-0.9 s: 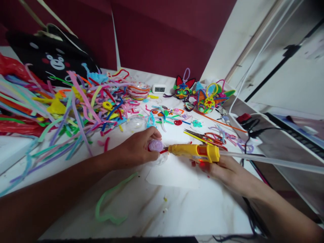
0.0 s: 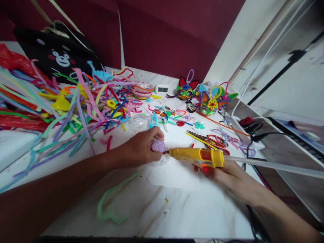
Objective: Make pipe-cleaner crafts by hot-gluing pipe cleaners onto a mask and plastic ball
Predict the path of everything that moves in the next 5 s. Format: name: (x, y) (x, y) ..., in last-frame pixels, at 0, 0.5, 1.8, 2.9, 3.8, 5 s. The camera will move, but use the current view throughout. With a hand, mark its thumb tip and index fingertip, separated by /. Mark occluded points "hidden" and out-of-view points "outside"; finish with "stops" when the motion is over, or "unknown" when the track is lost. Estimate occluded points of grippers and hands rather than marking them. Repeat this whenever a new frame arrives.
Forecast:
yellow hot glue gun: (200, 157) (201, 157) (199, 148) (202, 150) (201, 148) (201, 147)
red pipe cleaner: (166, 153) (165, 153) (166, 147) (168, 148) (171, 147) (171, 147)
left hand: (161, 155)/(163, 142) (161, 155)/(162, 142) (160, 148)/(163, 137) stops
right hand: (203, 170)/(199, 176) (202, 170)/(199, 176) (199, 159)/(195, 165) (202, 161)/(202, 168) (203, 158)/(200, 164) (203, 159)/(202, 165)

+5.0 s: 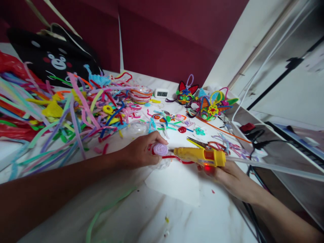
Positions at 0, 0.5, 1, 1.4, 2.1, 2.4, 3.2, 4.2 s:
yellow hot glue gun: (203, 157) (203, 161) (201, 162) (202, 161) (203, 158) (208, 148) (205, 147) (215, 153)
right hand: (206, 170)/(205, 176) (205, 174)/(199, 180) (203, 175)/(201, 183) (205, 174)/(203, 182) (207, 171)/(202, 177) (209, 159)/(207, 166) (214, 151)/(208, 144) (177, 151)/(171, 150)

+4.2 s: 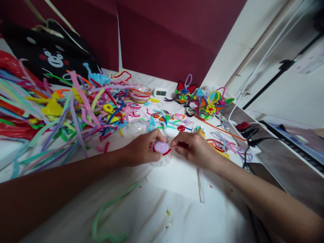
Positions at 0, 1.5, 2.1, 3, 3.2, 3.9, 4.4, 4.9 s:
clear plastic ball with purple coil: (161, 150) (162, 158) (161, 158) stops
red pipe cleaner: (169, 151) (169, 160) (171, 160) (168, 162) (167, 162) (167, 160) (167, 158) (173, 160)
left hand: (159, 156)/(164, 144) (157, 175)/(167, 149) (162, 169)/(165, 153) (158, 163)/(166, 154) (158, 163)/(167, 154) (163, 167)/(165, 154) (160, 163)/(165, 153) (159, 161)/(166, 152)
right hand: (176, 148)/(171, 148) (173, 161)/(173, 161) (174, 164)/(172, 164) (170, 163)/(171, 162) (168, 162)/(171, 160) (167, 164)/(173, 160) (168, 164)/(172, 161) (189, 152)/(186, 151)

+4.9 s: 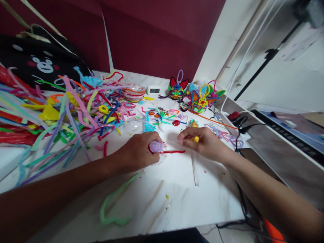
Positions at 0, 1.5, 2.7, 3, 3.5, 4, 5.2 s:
yellow hot glue gun: (200, 138) (216, 130) (193, 155) stops
right hand: (181, 143)/(179, 143) (210, 143)/(206, 140) (197, 166)/(196, 168) stops

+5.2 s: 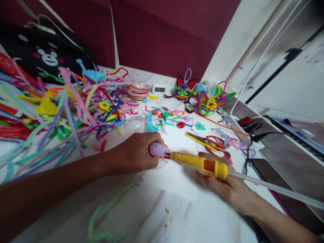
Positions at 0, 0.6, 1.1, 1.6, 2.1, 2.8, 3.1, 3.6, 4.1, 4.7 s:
right hand: (203, 176)/(206, 179) (203, 179)/(203, 180) (203, 176)/(203, 178) (204, 175)/(202, 178) (203, 177)/(201, 177) (203, 179)/(200, 180) (203, 178)/(202, 179) (202, 172)/(201, 173) (203, 174)/(203, 176) (204, 177)/(204, 179)

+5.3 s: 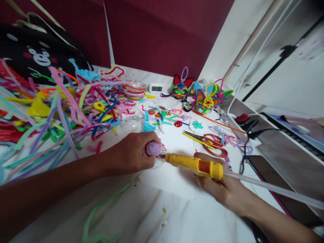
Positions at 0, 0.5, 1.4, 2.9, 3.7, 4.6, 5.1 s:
yellow hot glue gun: (197, 165) (197, 158) (197, 158) (201, 152) (195, 154) (195, 157) (195, 157)
red pipe cleaner: (159, 157) (165, 157) (165, 157) (167, 157) (164, 161) (162, 152) (161, 150)
right hand: (200, 177)/(199, 178) (199, 171)/(199, 172) (200, 172)/(199, 173) (204, 164)/(203, 162) (181, 168)/(175, 161) (170, 152)/(168, 152) (169, 149)/(165, 150)

